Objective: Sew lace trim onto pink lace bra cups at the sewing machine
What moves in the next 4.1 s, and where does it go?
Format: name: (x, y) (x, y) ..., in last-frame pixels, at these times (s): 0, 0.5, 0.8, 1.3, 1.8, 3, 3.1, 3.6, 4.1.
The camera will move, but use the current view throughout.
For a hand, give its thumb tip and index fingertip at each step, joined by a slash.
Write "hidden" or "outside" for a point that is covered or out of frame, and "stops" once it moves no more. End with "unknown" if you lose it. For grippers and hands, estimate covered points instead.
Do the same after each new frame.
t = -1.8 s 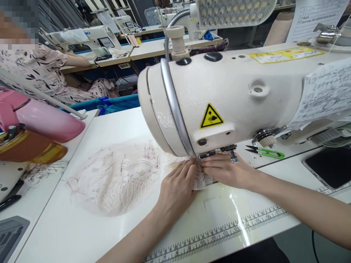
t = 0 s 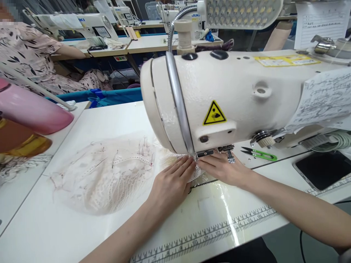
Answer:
pink lace bra cup: (178, 162) (174, 160) (173, 158) (173, 157) (170, 157) (169, 154) stops
left hand: (187, 175)/(200, 163) (190, 175)/(198, 163) (191, 175)/(197, 161) (195, 175)/(198, 160) (199, 174)/(200, 159) (193, 173)/(199, 163) stops
right hand: (211, 163)/(199, 163) (205, 170)/(197, 175) (206, 169)/(199, 173) (212, 164)/(204, 168) (215, 158)/(205, 161) (204, 169)/(197, 172) (204, 169)/(197, 172) (210, 164)/(200, 168) (212, 159)/(203, 162)

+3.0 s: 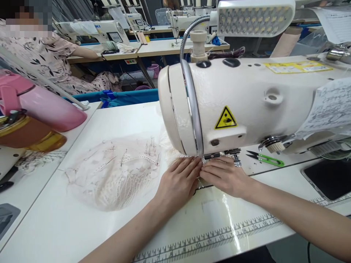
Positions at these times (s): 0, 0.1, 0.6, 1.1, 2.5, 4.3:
pink lace bra cup: (174, 155) (174, 155) (173, 154) (173, 153) (172, 154) (185, 143)
left hand: (198, 174)/(204, 165) (198, 174)/(203, 164) (199, 173)/(203, 161) (199, 174)/(205, 162) (201, 171)/(201, 160) (144, 187)/(146, 170)
right hand: (209, 171)/(201, 174) (209, 171)/(202, 174) (215, 166)/(205, 170) (217, 161)/(208, 164) (206, 172)/(203, 159) (216, 166)/(214, 164)

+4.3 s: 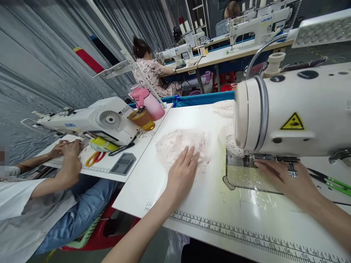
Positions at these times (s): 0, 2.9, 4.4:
pink lace bra cup: (182, 149) (242, 177) (242, 173)
left hand: (196, 165)/(199, 154) (240, 170)/(252, 161) (233, 171)/(250, 165)

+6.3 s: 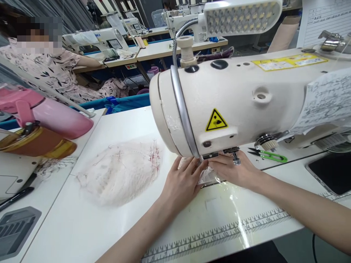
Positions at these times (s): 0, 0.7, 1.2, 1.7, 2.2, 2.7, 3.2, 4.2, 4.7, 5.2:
pink lace bra cup: (201, 173) (195, 173) (197, 170) (197, 168) (196, 165) (195, 164) (194, 167) (192, 170) (195, 171) (196, 170)
left hand: (199, 177)/(207, 161) (190, 177)/(203, 162) (196, 177)/(203, 162) (200, 178)/(207, 162) (199, 175)/(206, 160) (198, 173)/(201, 172) (194, 176)/(199, 176) (199, 184)/(205, 164) stops
right hand: (218, 163)/(214, 167) (212, 170)/(204, 171) (217, 166)/(208, 169) (214, 164)/(210, 163) (217, 160)/(211, 161) (215, 165)/(207, 166) (210, 176)/(206, 176) (209, 183)/(204, 187) (207, 182)/(206, 188) (210, 179)/(206, 184)

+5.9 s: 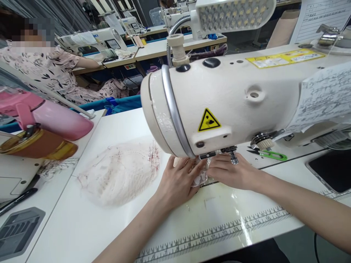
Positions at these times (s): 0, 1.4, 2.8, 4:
pink lace bra cup: (192, 168) (183, 161) (179, 158) (182, 157)
left hand: (198, 179)/(206, 160) (194, 171)/(198, 168) (196, 171)/(203, 161) (197, 168)/(200, 158)

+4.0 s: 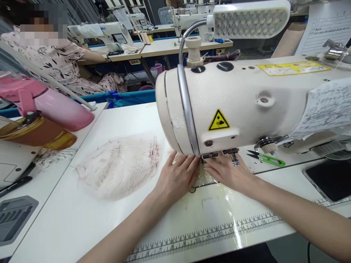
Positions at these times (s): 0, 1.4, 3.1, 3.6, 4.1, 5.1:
pink lace bra cup: (119, 167) (123, 165) (202, 192) (201, 190) (203, 191) (197, 176)
left hand: (196, 167)/(200, 158) (128, 170)/(134, 174) (203, 179)/(208, 163) (201, 178)/(207, 162) (201, 177)/(207, 161) (192, 193)/(190, 195)
right hand: (209, 167)/(204, 157) (214, 163)/(214, 156) unknown

